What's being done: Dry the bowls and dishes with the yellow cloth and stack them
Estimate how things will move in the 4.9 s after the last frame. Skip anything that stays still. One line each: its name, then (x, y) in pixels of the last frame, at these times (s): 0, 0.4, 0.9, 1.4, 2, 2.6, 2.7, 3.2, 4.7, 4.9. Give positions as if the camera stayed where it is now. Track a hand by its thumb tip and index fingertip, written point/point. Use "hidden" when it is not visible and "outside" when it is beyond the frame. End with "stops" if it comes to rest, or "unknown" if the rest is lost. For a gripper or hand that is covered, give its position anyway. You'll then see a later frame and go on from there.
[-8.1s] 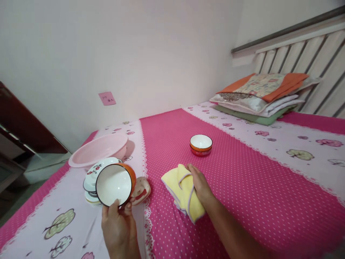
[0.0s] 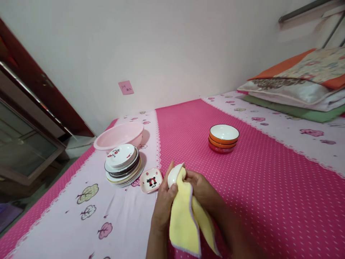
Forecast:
yellow cloth: hidden (190, 209) (184, 197) (194, 215) (185, 209) (201, 174) (203, 174) (192, 191) (189, 196) (190, 200)
small square dish with red-scarfed bear: (175, 176) (174, 177) (171, 176) (179, 177) (177, 175) (176, 184) (178, 186) (182, 199) (176, 201) (172, 192)
left hand: (178, 181)/(173, 163) (173, 176)/(178, 166) (169, 174)/(178, 166) (184, 182)/(176, 163) (171, 176)/(179, 167) (171, 177)/(174, 174) (176, 180)/(176, 177) (190, 185)/(192, 185) (180, 190)/(183, 191) (176, 184)/(179, 182)

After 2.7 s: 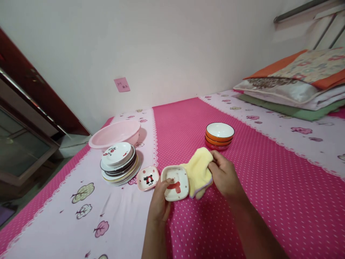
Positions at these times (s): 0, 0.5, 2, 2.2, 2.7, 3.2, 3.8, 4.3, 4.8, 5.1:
yellow cloth: (199, 171) (189, 187) (185, 193) (186, 197) (183, 201) (193, 202) (181, 195) (194, 197) (188, 190) (188, 192)
small square dish with red-scarfed bear: (175, 183) (178, 196) (173, 198) (169, 189) (166, 177) (174, 185) (162, 176) (173, 184) (172, 175) (172, 170)
left hand: (172, 177)/(173, 174) (186, 182)/(188, 182) (177, 187)/(180, 188) (173, 181)/(176, 179) (166, 175)/(169, 174) (179, 184)/(181, 173) (164, 177)/(155, 163) (173, 183)/(179, 179) (175, 174)/(175, 171) (174, 173)/(175, 174)
right hand: (207, 162)/(203, 162) (191, 178)/(184, 171) (184, 183)/(183, 184) (183, 179)/(183, 181) (177, 179)/(175, 181) (188, 183)/(188, 185) (175, 182)/(172, 176) (188, 182)/(186, 182) (186, 176)/(181, 171) (184, 175)/(179, 171)

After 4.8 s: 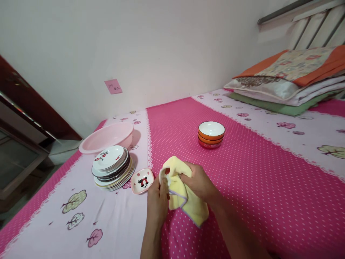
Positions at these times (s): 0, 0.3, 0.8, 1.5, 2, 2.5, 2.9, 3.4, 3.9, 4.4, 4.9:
yellow cloth: (182, 191) (182, 193) (187, 193) (190, 197) (178, 191) (187, 197) (196, 186) (192, 188) (191, 191) stops
small square dish with red-scarfed bear: (166, 176) (166, 172) (168, 182) (170, 187) (162, 169) (166, 179) (165, 175) (169, 178) (172, 181) stops
left hand: (168, 175)/(169, 172) (167, 175)/(169, 175) (167, 179)/(171, 181) (166, 179)/(165, 172) (164, 176)/(164, 177) (169, 179)/(168, 182) (163, 178)/(161, 176) unknown
right hand: (180, 176)/(175, 171) (177, 176)/(172, 172) (182, 178)/(177, 175) (182, 182)/(178, 180) (171, 176)/(171, 169) (177, 176)/(174, 174) (189, 164)/(189, 164) (188, 169)/(190, 167) (187, 176)/(186, 172) (193, 177)/(193, 175) (194, 177)/(194, 176)

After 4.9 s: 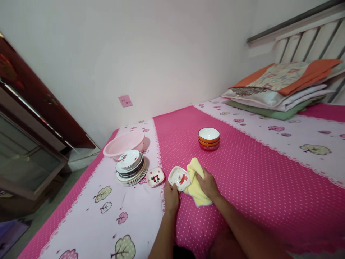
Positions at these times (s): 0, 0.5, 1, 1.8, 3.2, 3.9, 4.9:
small square dish with red-scarfed bear: (179, 178) (179, 178) (179, 176) (178, 175) (211, 131) stops
left hand: (176, 180)/(176, 184) (177, 180)/(176, 182) (176, 179)/(176, 181) (178, 179)/(174, 178) (205, 131)/(200, 129) (205, 134)/(201, 132) (201, 135)/(197, 134)
right hand: (197, 172)/(197, 173) (196, 172)/(197, 173) (197, 172)/(197, 173) (194, 167)/(195, 167) (191, 164)/(190, 163) stops

